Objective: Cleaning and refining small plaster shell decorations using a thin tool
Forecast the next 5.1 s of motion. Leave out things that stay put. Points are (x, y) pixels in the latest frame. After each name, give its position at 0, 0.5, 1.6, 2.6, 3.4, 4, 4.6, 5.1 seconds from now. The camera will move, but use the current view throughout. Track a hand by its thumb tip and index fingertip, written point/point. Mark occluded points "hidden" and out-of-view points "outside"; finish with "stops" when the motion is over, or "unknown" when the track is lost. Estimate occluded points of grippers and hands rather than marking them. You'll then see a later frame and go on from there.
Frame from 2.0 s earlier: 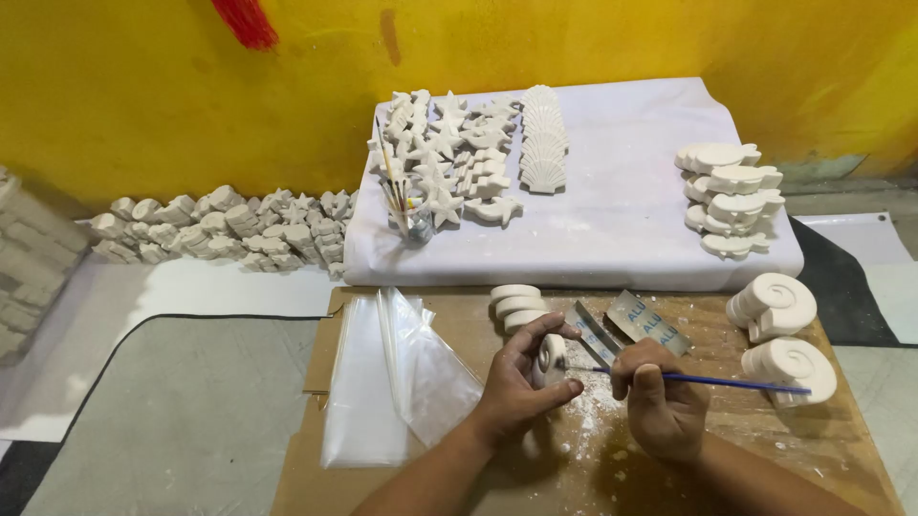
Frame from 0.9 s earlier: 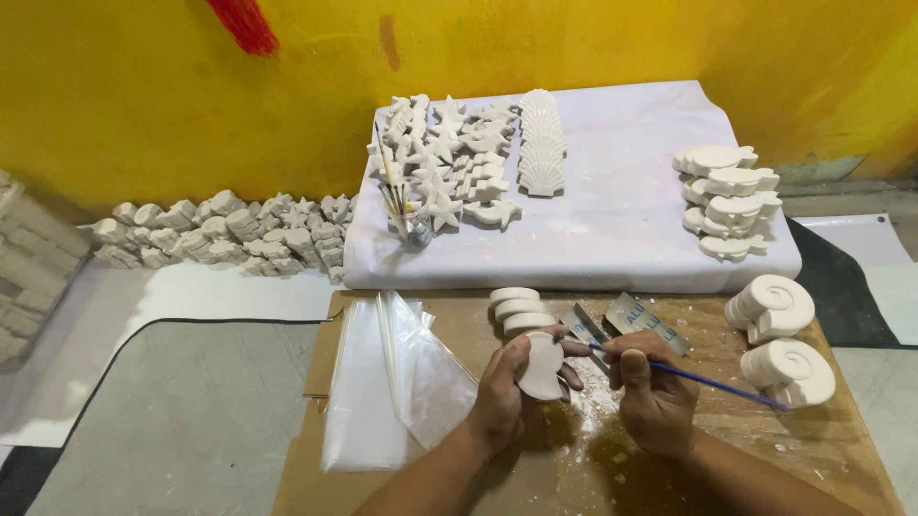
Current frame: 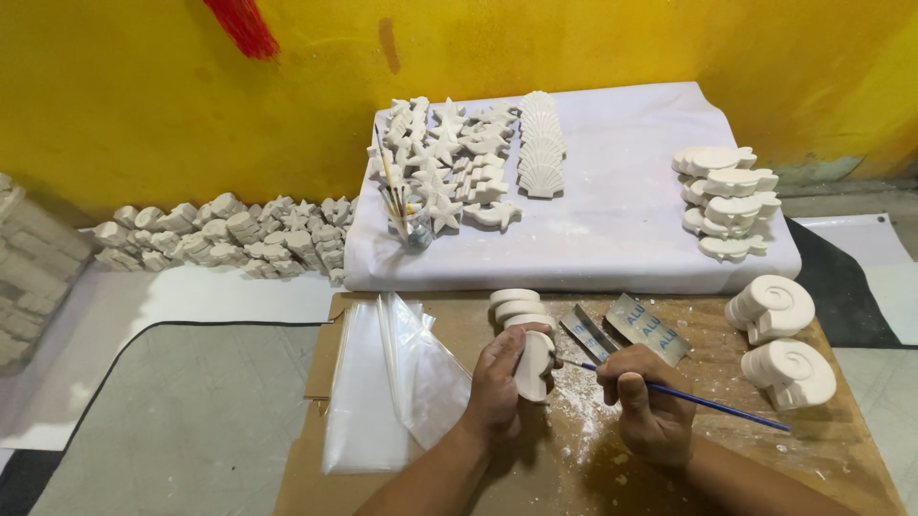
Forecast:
thin blue paintbrush: (668, 391) (667, 396) (666, 403) (656, 413) (636, 409) (645, 386) (654, 379) (660, 400)
left hand: (523, 329)/(547, 332) (521, 328)/(545, 329) (522, 328)/(546, 329) (535, 333)/(550, 331) (517, 344)/(548, 348) (530, 338)/(567, 368) (532, 335)/(590, 338) (533, 341)/(587, 344)
right hand: (630, 376)/(603, 383) (628, 384)/(601, 385) (628, 391)/(600, 385) (619, 397)/(594, 385) (596, 401)/(574, 381) (606, 374)/(586, 359) (616, 374)/(596, 389) (620, 383)/(601, 369)

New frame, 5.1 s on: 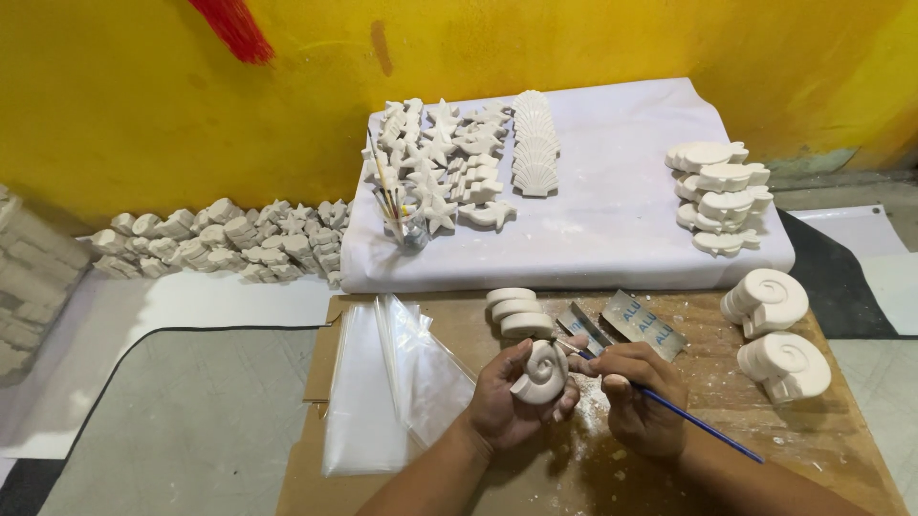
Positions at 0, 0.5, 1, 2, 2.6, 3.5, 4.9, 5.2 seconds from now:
white plaster spiral shell: (541, 373) (535, 371) (538, 375) (525, 361) stops
thin blue paintbrush: (654, 397) (666, 387) (668, 393) (649, 398) (632, 406) (619, 409) (637, 396) (645, 406)
left hand: (529, 340)/(583, 343) (525, 340)/(584, 339) (530, 350)/(581, 342) (505, 334)/(549, 325) (504, 334)/(547, 326) (508, 334)/(546, 326) stops
right hand: (615, 381)/(596, 368) (625, 373)/(604, 376) (625, 376)/(605, 378) (609, 390)/(592, 393) (593, 397)/(577, 401) (578, 407)/(559, 397) (598, 381)/(583, 374) (603, 394)/(585, 388)

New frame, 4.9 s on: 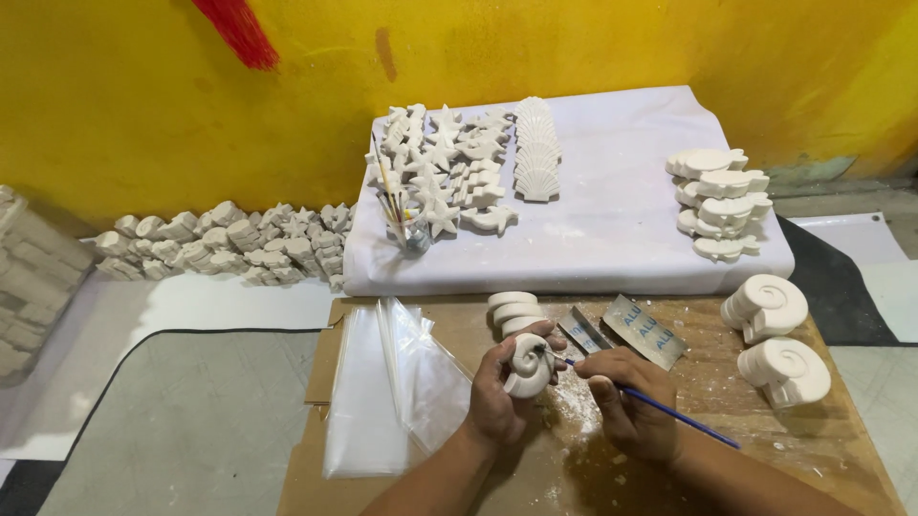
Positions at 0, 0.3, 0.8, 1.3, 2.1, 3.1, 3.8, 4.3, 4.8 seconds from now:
thin blue paintbrush: (635, 396) (643, 406) (639, 403) (646, 397) (632, 416) (656, 387) (661, 391) (633, 409) (653, 404)
left hand: (513, 341)/(550, 327) (512, 341)/(550, 327) (515, 344)/(554, 330) (514, 340)/(555, 330) (520, 343)/(557, 333) (531, 353)/(559, 334) (524, 344)/(557, 329) (516, 338)/(552, 327) (531, 345)/(555, 330)
right hand: (597, 381)/(583, 374) (602, 394)/(585, 388) (602, 390)/(585, 379) (612, 384)/(588, 377) (591, 398)/(577, 389) (618, 377)/(593, 379) (627, 378)/(599, 372) (593, 395)/(576, 397) (619, 387)/(597, 381)

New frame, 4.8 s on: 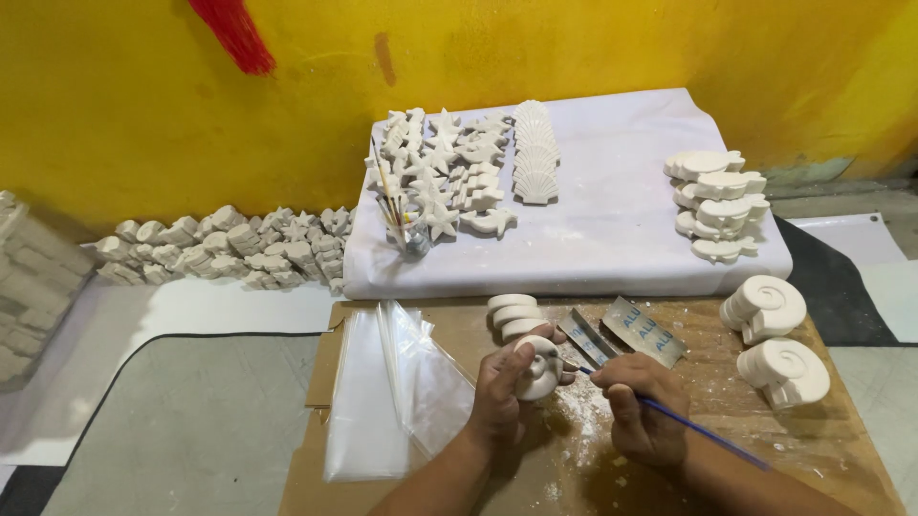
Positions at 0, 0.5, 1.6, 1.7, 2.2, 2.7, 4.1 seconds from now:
white plaster spiral shell: (536, 367) (545, 359) (544, 350) (542, 348) stops
thin blue paintbrush: (654, 406) (634, 402) (675, 357) (682, 363) (676, 379) stops
left hand: (532, 347)/(556, 332) (559, 367)/(563, 332) (559, 361)/(547, 334) (553, 359)/(542, 332) (537, 349)/(532, 325) (530, 343)/(528, 318) (525, 338)/(516, 321)
right hand: (620, 388)/(598, 382) (596, 389)/(577, 380) (638, 348)/(616, 363) (646, 350)/(619, 365) (638, 365)/(613, 372) (640, 373)/(610, 372) (635, 375)/(612, 391)

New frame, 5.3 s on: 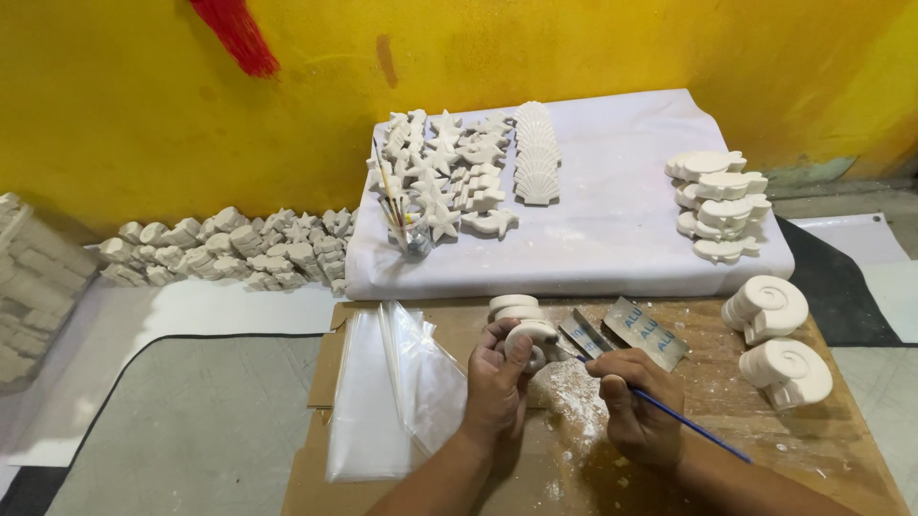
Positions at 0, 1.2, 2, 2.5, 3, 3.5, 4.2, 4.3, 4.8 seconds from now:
white plaster spiral shell: (534, 345) (548, 346) (548, 344) (538, 341) (530, 341) (526, 348) (520, 361) (520, 361) (532, 364)
thin blue paintbrush: (644, 397) (634, 397) (632, 386) (646, 380) (658, 404) (619, 416) (612, 403) (628, 393) (603, 411)
left hand: (527, 339)/(518, 324) (498, 335)/(534, 315) (511, 338)/(532, 314) (527, 340)/(525, 311) (512, 333)/(522, 311) (486, 327)/(534, 335) (498, 329)/(559, 325) (495, 327)/(559, 324) (509, 332)/(561, 324)
right hand: (612, 379)/(594, 371) (595, 383)/(579, 374) (596, 373)/(577, 370) (608, 367)/(589, 363) (621, 386)/(601, 373) (580, 409)/(557, 392) (571, 398)/(555, 390) (587, 380)/(569, 376) (564, 406)/(546, 387)

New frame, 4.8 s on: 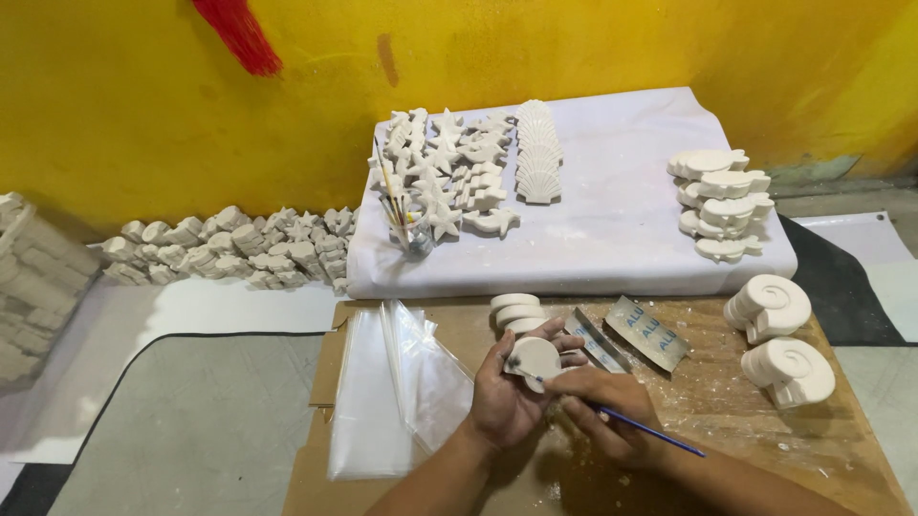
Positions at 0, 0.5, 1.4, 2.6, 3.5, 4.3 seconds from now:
white plaster spiral shell: (534, 363) (536, 363) (515, 354) (510, 352) (554, 336) (560, 341)
thin blue paintbrush: (605, 410) (626, 382) (636, 386) (609, 315) hidden hidden
left hand: (511, 330)/(563, 323) (509, 330)/(562, 319) (485, 326)/(534, 310) (481, 342)/(526, 307) (532, 336)/(538, 311) (538, 338)/(551, 335)
right hand: (567, 405)/(548, 385) (591, 373)/(572, 359) (599, 371)/(580, 372) (599, 319)/(614, 337) (568, 347)/(561, 348) (596, 322)/(572, 318)

